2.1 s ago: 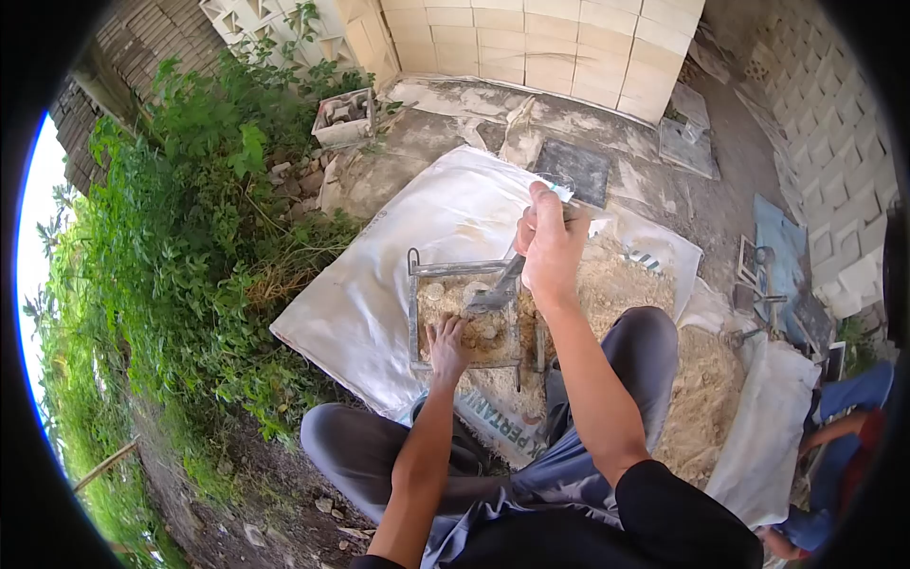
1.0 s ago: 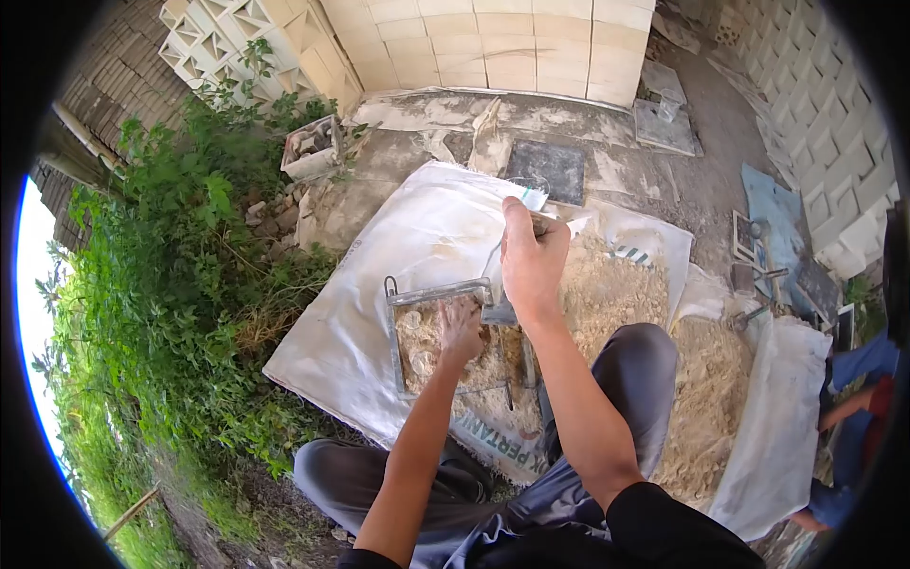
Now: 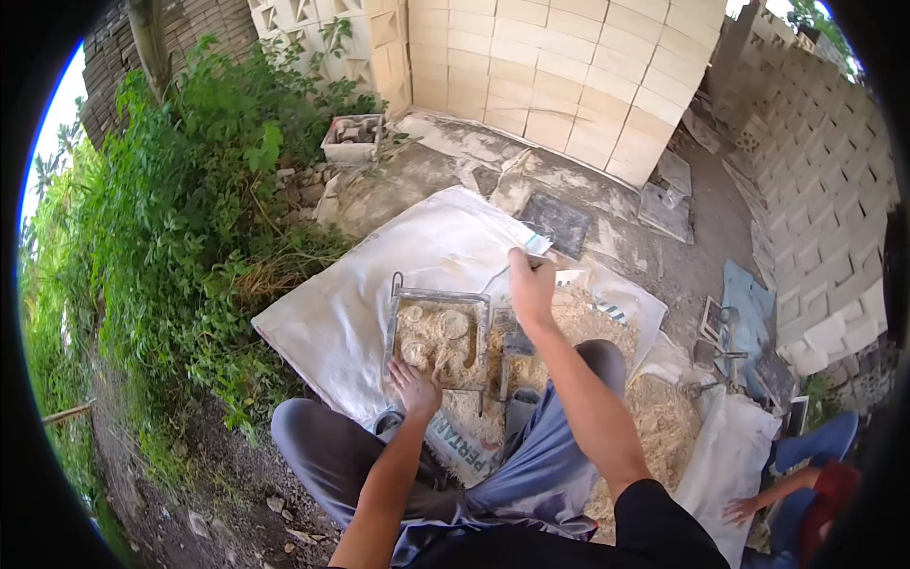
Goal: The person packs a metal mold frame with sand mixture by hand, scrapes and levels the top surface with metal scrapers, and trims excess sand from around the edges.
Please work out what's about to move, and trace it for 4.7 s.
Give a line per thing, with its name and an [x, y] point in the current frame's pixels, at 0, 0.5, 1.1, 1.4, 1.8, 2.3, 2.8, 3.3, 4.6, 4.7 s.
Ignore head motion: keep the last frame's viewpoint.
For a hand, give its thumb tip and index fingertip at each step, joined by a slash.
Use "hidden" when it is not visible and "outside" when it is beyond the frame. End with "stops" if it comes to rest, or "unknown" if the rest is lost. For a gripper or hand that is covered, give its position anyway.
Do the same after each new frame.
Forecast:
long-handled flat metal paddle: [520, 327] [523, 322] [536, 313] [532, 317] [534, 313] [531, 320] [527, 321] [532, 318] [545, 307] [559, 309]
left hand: [439, 371]/[403, 356] [475, 347]/[454, 322] [442, 329]/[420, 312] [471, 348]/[454, 324] [441, 351]/[416, 333] [424, 319]/[403, 305] [426, 308]/[414, 296] [445, 310]/[442, 307] [483, 368]/[468, 345] [507, 374]/[505, 353]
right hand: [522, 245]/[516, 275] [538, 244]/[540, 276] [557, 234]/[555, 270] [542, 237]/[543, 273] [544, 235]/[545, 271] [543, 235]/[542, 270] [538, 237]/[535, 273] [546, 233]/[544, 270] [570, 232]/[564, 264] [581, 229]/[586, 261]

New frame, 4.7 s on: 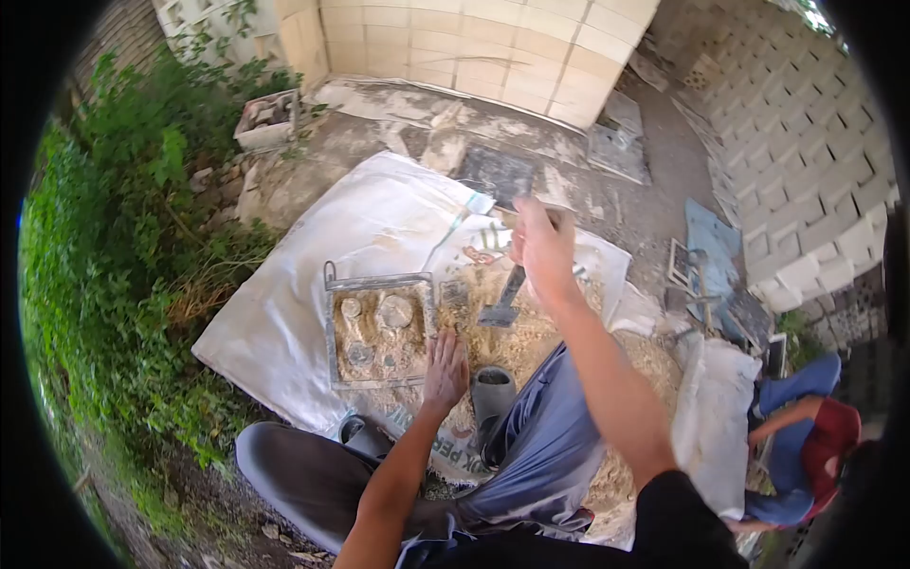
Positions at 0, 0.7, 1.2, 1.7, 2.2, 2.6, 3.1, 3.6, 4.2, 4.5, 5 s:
long-handled flat metal paddle: [512, 286] [474, 258] stops
small metal trowel: [456, 316] [475, 313] [591, 295] [562, 313] [555, 289] [544, 292] [544, 292] [544, 292] [544, 292] [544, 292] [537, 311]
left hand: [464, 361]/[458, 338] [485, 342]/[458, 337] [507, 335]/[495, 312] [488, 329]/[469, 307] [490, 316]/[473, 296] [479, 326]/[477, 313] [480, 301]/[477, 274] [485, 326]/[480, 306] [471, 328]/[470, 320] [475, 332]/[468, 325] [480, 331]/[465, 310]
right hand: [529, 195]/[540, 236] [480, 251]/[490, 248] [589, 305]/[588, 316] [550, 332]/[549, 344] [551, 300]/[554, 309] [499, 343]/[500, 328] [517, 287]/[521, 276] [504, 312]/[497, 297] [512, 320]/[511, 316] [532, 318]/[535, 300] [539, 339]/[551, 325]

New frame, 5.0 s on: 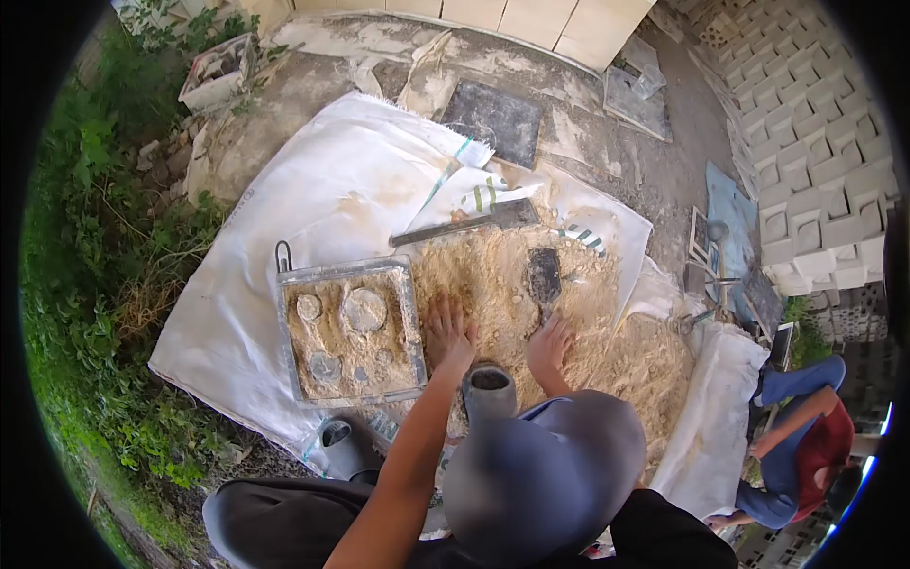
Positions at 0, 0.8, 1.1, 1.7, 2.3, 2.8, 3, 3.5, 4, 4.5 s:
small metal trowel: [546, 299] [565, 294] [564, 311] [516, 316] [391, 297] [590, 281] [565, 277] [530, 328] [509, 313] [428, 295]
left hand: [473, 323]/[455, 295] [476, 314]/[458, 290] [465, 301]/[449, 284] [464, 288]/[464, 278] [310, 325]/[308, 311] [470, 265]/[454, 250] [484, 255]/[477, 242] [479, 311]/[477, 305] [457, 282]/[455, 265] [335, 306]/[315, 293]
right hand: [545, 328]/[560, 311] [558, 311]/[561, 315] [558, 323]/[556, 332] [511, 325]/[507, 342] [401, 334]/[418, 336] [584, 286]/[585, 298] [559, 288]/[561, 300] [522, 348]/[524, 359] [503, 325]/[505, 339] [436, 321]/[447, 330]

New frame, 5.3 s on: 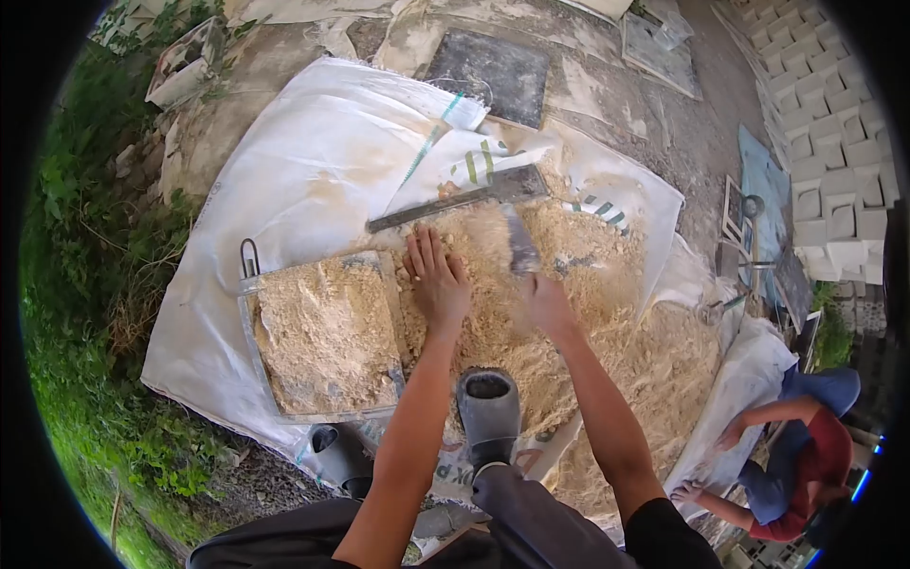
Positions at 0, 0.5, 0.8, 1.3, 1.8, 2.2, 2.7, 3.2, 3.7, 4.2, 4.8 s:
long-handled flat metal paddle: [459, 201] [459, 201] [459, 201] [459, 201] [459, 201] [459, 201] [459, 201] [475, 223] [486, 295] [395, 289] [378, 259]
small metal trowel: [528, 266] [503, 340] [498, 319] [396, 290] [414, 289] [473, 269] [504, 262] [533, 313] stops
left hand: [453, 254]/[430, 238] [466, 318]/[452, 300] [425, 301]/[406, 270] [313, 315]/[280, 295] [306, 296]/[289, 269] [260, 291]/[245, 271] [341, 283]/[343, 252] [278, 289]/[267, 260] [305, 306]/[292, 279] [301, 327]/[263, 319] unknown
right hand: [527, 275]/[530, 288] [499, 355]/[506, 364] [479, 344]/[487, 355] [381, 319]/[401, 329] [399, 317]/[418, 329] [462, 288]/[474, 303] [499, 261]/[508, 244] [466, 206]/[482, 195] [480, 304]/[469, 303] [384, 306]/[405, 291] [370, 276]/[400, 262]

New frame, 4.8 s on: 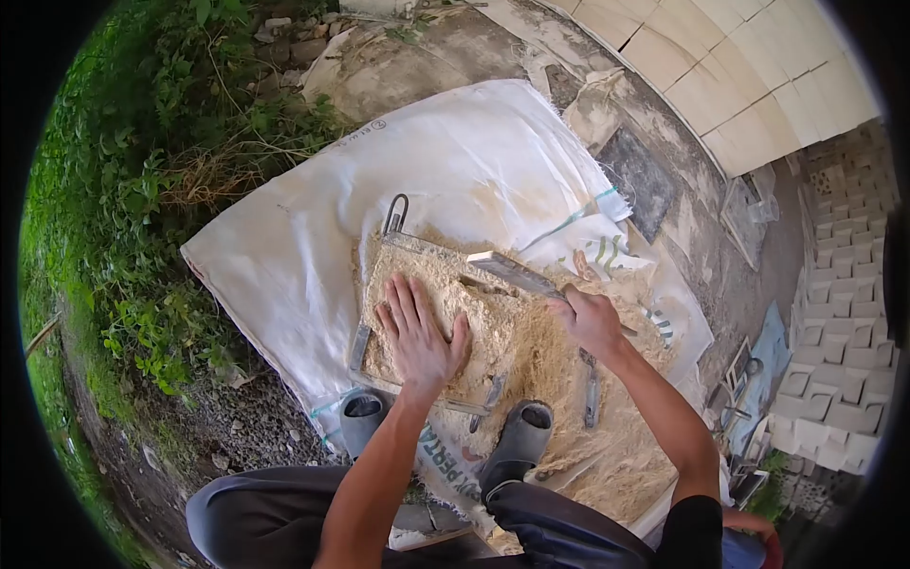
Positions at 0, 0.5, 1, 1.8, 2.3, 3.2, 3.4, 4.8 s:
long-handled flat metal paddle: [552, 292] [537, 302] [528, 302] [504, 290] [487, 280] [603, 285] [593, 295] [529, 301]
right hand: [549, 302]/[565, 302] [534, 311]/[548, 308] [522, 307]/[543, 305] [489, 293]/[516, 293] [475, 282]/[504, 283] [580, 287]/[588, 303] [571, 299]/[583, 305] [508, 303]/[534, 302]

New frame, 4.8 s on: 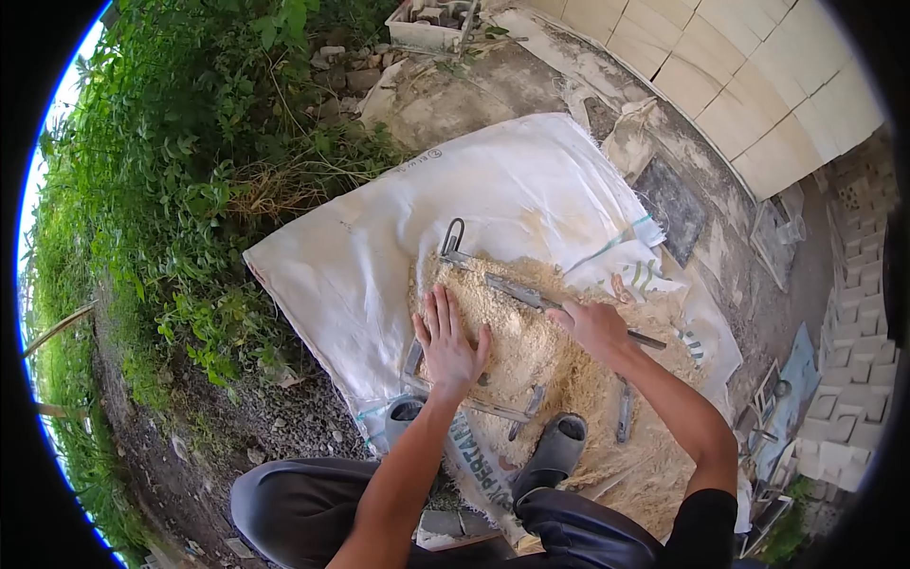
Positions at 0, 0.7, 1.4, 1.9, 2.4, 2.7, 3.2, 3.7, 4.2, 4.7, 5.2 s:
long-handled flat metal paddle: [570, 313] [543, 305] [589, 323] [595, 324] [586, 309] [585, 317] [553, 300] [547, 310] [629, 293] [582, 313] [572, 297]
right hand: [552, 317]/[574, 317] [525, 308]/[550, 309] [575, 331]/[596, 332] [577, 331]/[596, 330] [579, 319]/[595, 319] [569, 322]/[592, 326] [540, 306]/[555, 299] [527, 315]/[547, 319] [623, 290]/[625, 310] [563, 319]/[585, 324] [559, 311]/[579, 312]

